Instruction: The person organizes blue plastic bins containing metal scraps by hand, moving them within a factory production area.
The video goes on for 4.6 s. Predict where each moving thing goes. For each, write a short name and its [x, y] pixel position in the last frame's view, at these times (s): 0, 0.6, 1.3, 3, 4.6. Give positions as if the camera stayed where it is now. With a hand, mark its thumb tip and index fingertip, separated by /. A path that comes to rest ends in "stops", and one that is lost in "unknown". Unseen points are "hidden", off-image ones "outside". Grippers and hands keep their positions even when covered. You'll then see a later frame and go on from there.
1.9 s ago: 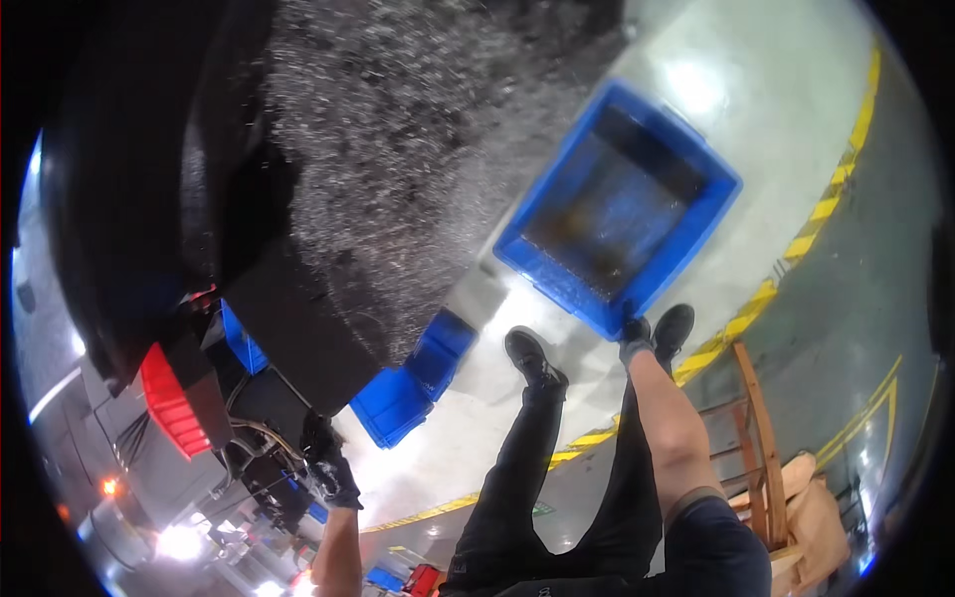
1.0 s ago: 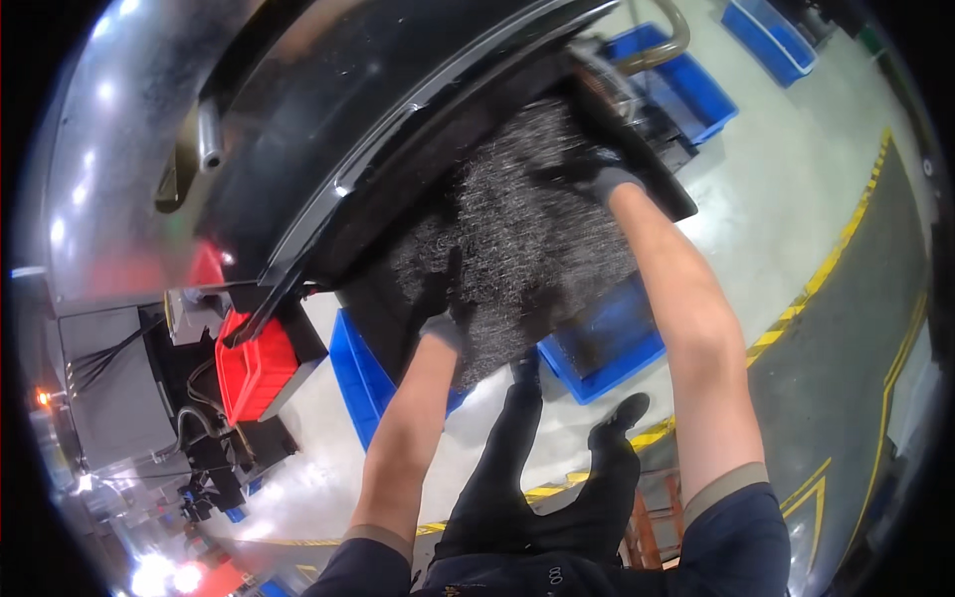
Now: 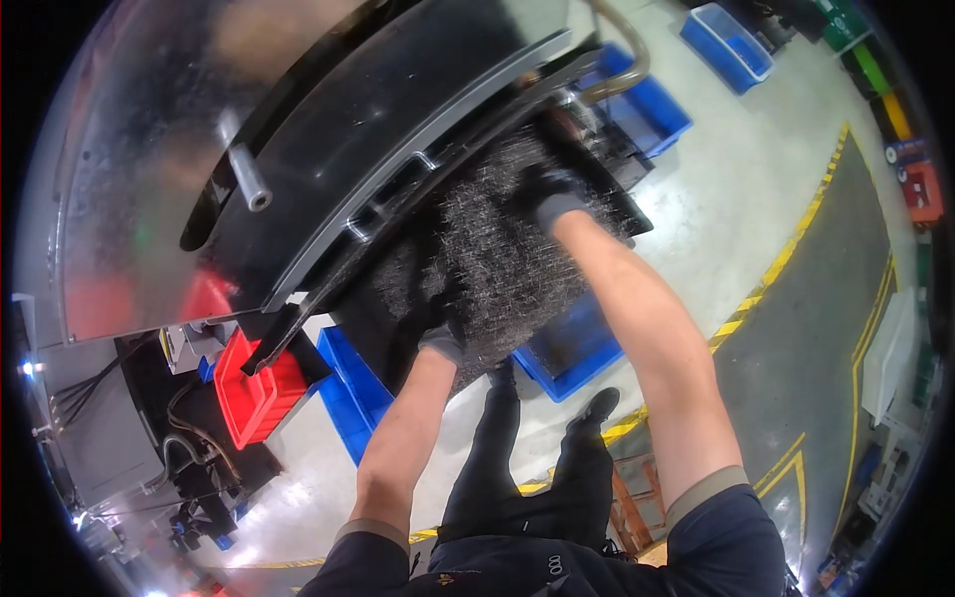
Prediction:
clump of metal shavings: [504, 254] [501, 248] [523, 258] [654, 347] [590, 335]
left hand: [472, 296]/[464, 272] [465, 302]/[473, 284] [463, 313]/[476, 300] [595, 412]/[599, 391] [559, 338]/[560, 333]
right hand: [508, 201]/[525, 180] [498, 207]/[526, 173] [527, 228]/[552, 195] [709, 379]/[736, 344] [616, 313]/[622, 308]

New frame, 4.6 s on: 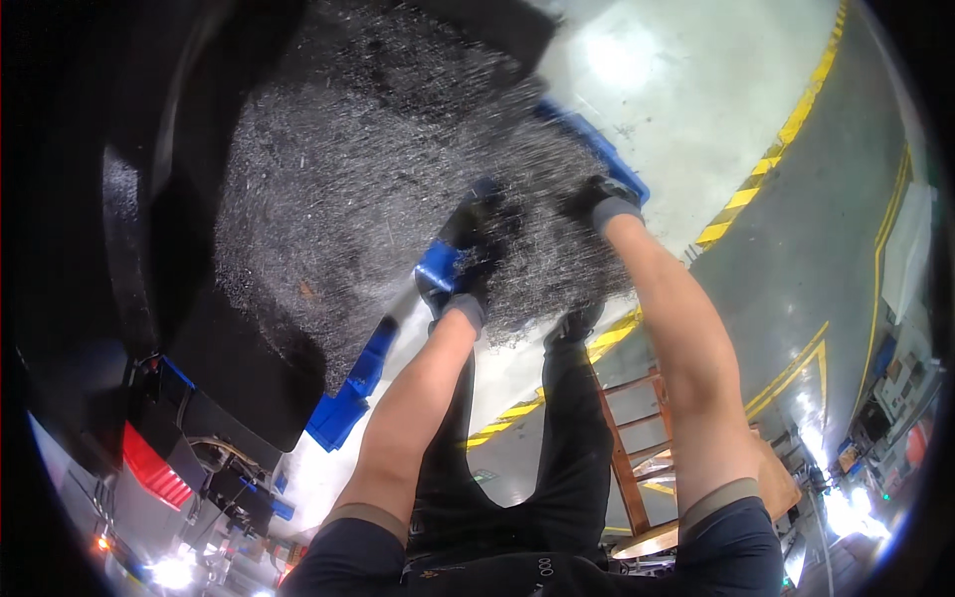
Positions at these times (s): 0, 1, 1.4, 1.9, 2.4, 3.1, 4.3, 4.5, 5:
clump of metal shavings: [545, 239] [476, 200] [513, 206] [522, 234] stops
left hand: [497, 250]/[501, 238] [433, 249]/[432, 236] [448, 263]/[445, 260] [480, 311]/[480, 293] [447, 344]/[446, 317] [498, 386]/[491, 352] [598, 418]/[597, 397] [582, 383]/[584, 353] [790, 354]/[798, 308]
right hand: [579, 202]/[589, 191] [494, 193]/[493, 191] [520, 195]/[538, 170] [553, 232]/[549, 215] [513, 271]/[497, 243] [639, 192]/[589, 161] unknown

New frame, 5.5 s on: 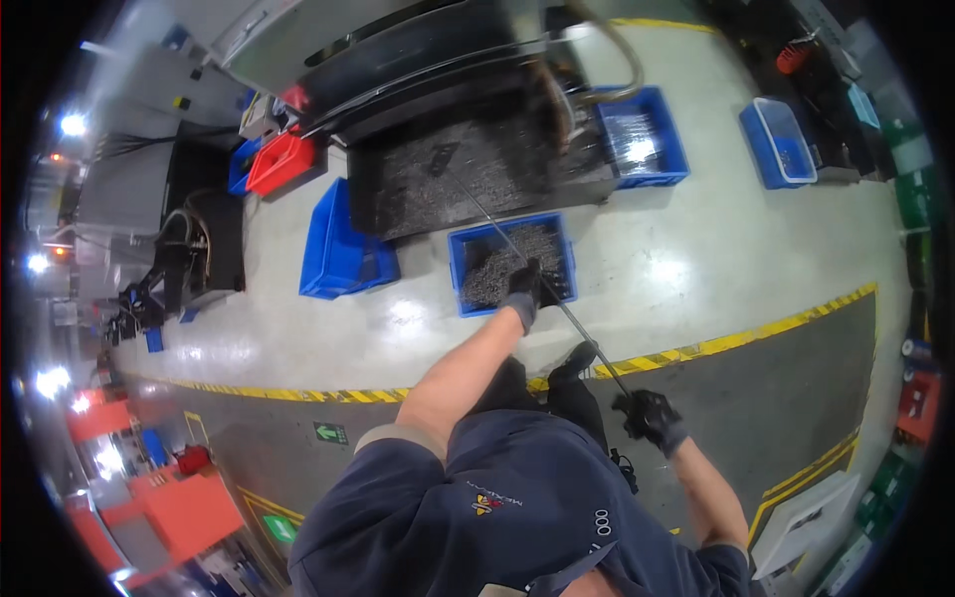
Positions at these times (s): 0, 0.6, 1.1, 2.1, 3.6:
long metal rake: [545, 284] [513, 259] [494, 385] [432, 260] [446, 258]
left hand: [539, 258]/[553, 268] [512, 201]/[520, 212] [506, 325]/[510, 341] [444, 222]/[437, 225] [452, 184]/[458, 192]
right hand: [627, 411]/[621, 413] [519, 417]/[521, 408] [482, 523]/[484, 514] [463, 408]/[464, 407] [457, 416]/[462, 405]

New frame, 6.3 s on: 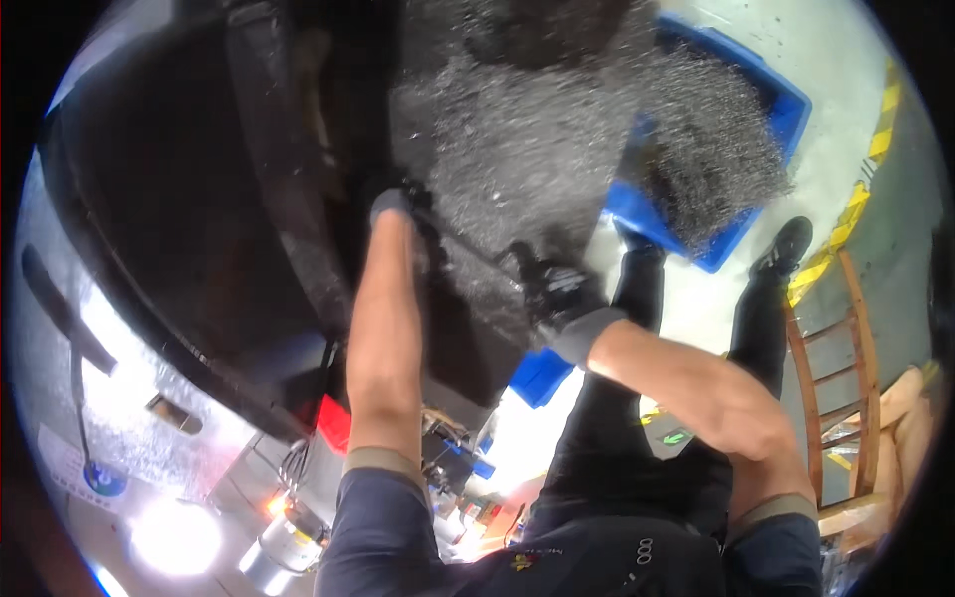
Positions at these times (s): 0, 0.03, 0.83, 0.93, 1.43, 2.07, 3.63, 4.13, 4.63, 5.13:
long metal rake: [440, 227] [446, 223] [432, 227] [448, 247] [549, 310] [674, 370] [714, 376] [688, 368] [574, 355] [658, 413]
left hand: [385, 152]/[400, 151] [387, 152]/[405, 151] [369, 162]/[382, 160] [371, 168]/[385, 162] [461, 201]/[476, 197] [625, 282]/[631, 264] [579, 197]/[614, 205] [594, 222]/[581, 227] [516, 173]/[496, 164] [575, 247]/[569, 240]
right hand: [538, 281]/[526, 244] [543, 283]/[529, 245] [559, 337]/[541, 300] [590, 362]/[578, 319] [734, 457]/[729, 430] [814, 516]/[818, 491] [823, 545]/[833, 516] [798, 565]/[806, 538] [752, 568]/[754, 548] outside/[775, 578]

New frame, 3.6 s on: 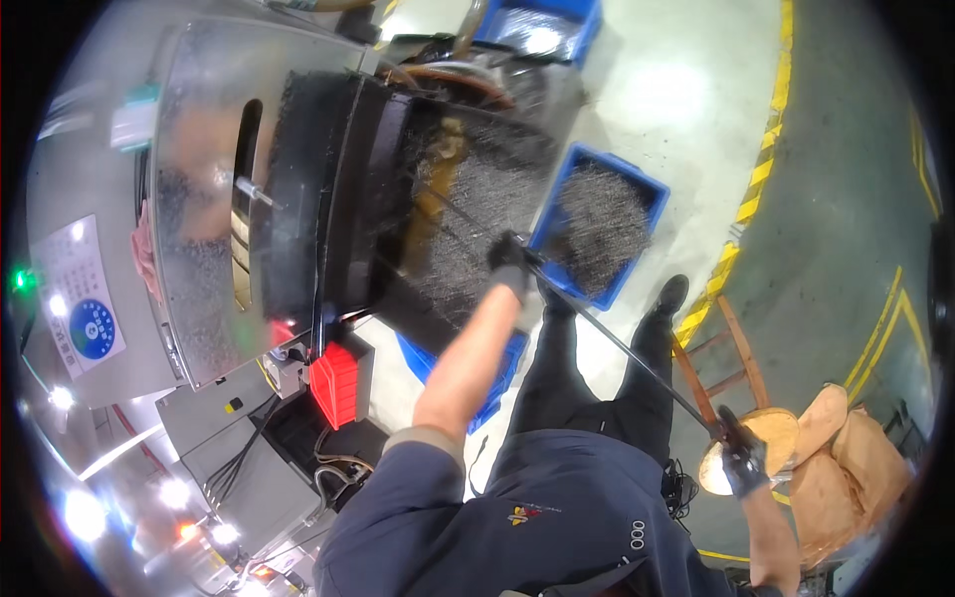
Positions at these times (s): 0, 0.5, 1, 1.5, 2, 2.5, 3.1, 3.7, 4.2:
long metal rake: [575, 304] [562, 308] [498, 304] [548, 333] [589, 329] [575, 350] [623, 388] [620, 367] [610, 356]
left hand: [503, 230]/[520, 236] [511, 253]/[504, 259] [471, 228]/[459, 224] [500, 261]/[497, 262] [562, 269]/[552, 265] [522, 285]/[518, 280] [559, 298]/[573, 299] [553, 292]/[555, 291] [518, 261]/[536, 261]
right hand: [732, 433]/[728, 414] [707, 438]/[700, 415] [659, 437]/[648, 412] [700, 473]/[694, 457] [775, 458]/[766, 445] [735, 455]/[726, 441] [807, 504]/[799, 492] [787, 468]/[781, 454] [787, 498]/[781, 480]

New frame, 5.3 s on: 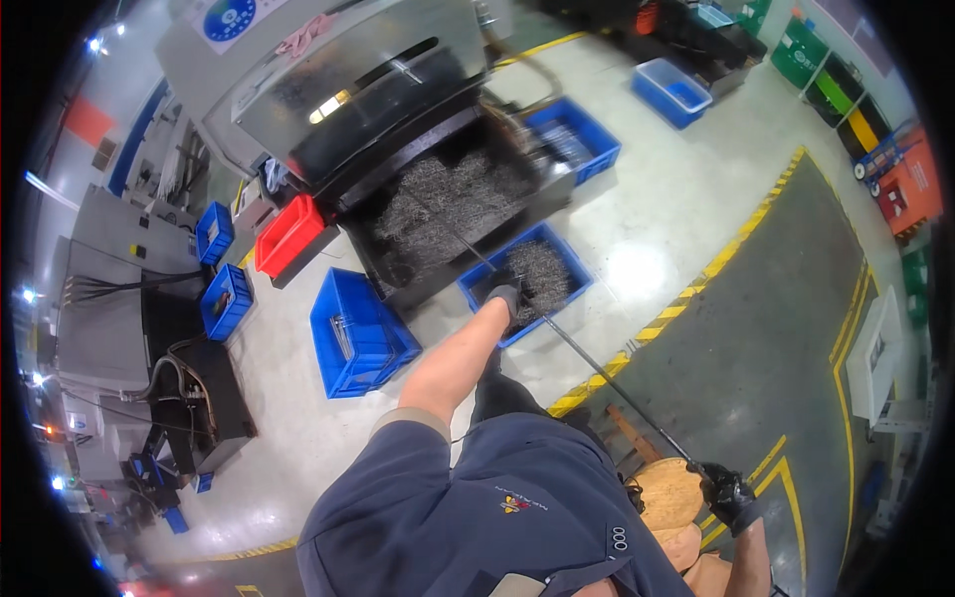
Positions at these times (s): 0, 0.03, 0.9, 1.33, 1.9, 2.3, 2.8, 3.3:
long metal rake: [546, 319] [545, 320] [534, 330] [571, 373] [568, 385] [569, 366] [520, 320] [494, 323]
left hand: [518, 266]/[521, 267] [517, 267]/[520, 268] [525, 291]/[528, 294] [559, 335]/[568, 341] [553, 352]/[566, 358] [568, 335]/[568, 333] [496, 265]/[495, 267] [475, 268]/[474, 274]
right hand: [712, 478]/[703, 466] [711, 478]/[703, 466] [691, 501]/[679, 490] [701, 532]/[692, 523] [678, 561]/[673, 552] [662, 551]/[657, 535] [651, 504]/[641, 495] [629, 469]/[621, 456]

